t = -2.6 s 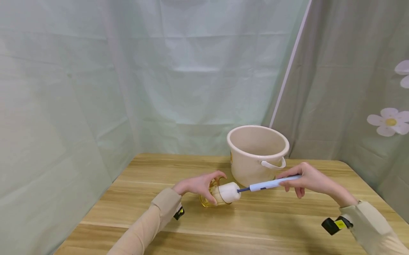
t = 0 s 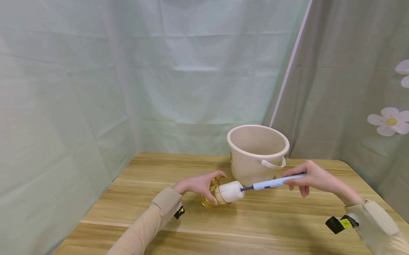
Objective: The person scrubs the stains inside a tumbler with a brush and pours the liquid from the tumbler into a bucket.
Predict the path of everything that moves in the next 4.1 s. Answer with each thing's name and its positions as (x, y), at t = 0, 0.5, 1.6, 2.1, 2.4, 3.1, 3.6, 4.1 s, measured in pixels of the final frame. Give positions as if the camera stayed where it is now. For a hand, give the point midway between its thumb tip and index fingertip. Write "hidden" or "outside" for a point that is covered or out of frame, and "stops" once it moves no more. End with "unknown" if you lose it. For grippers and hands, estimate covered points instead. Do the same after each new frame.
blue-handled sponge brush: (261, 186) (259, 182) (256, 186) (252, 185) (253, 183) (254, 186) (251, 187) (252, 184)
right hand: (279, 181) (276, 179) (272, 183) (268, 183) (267, 181) (269, 184) (268, 183) (268, 181)

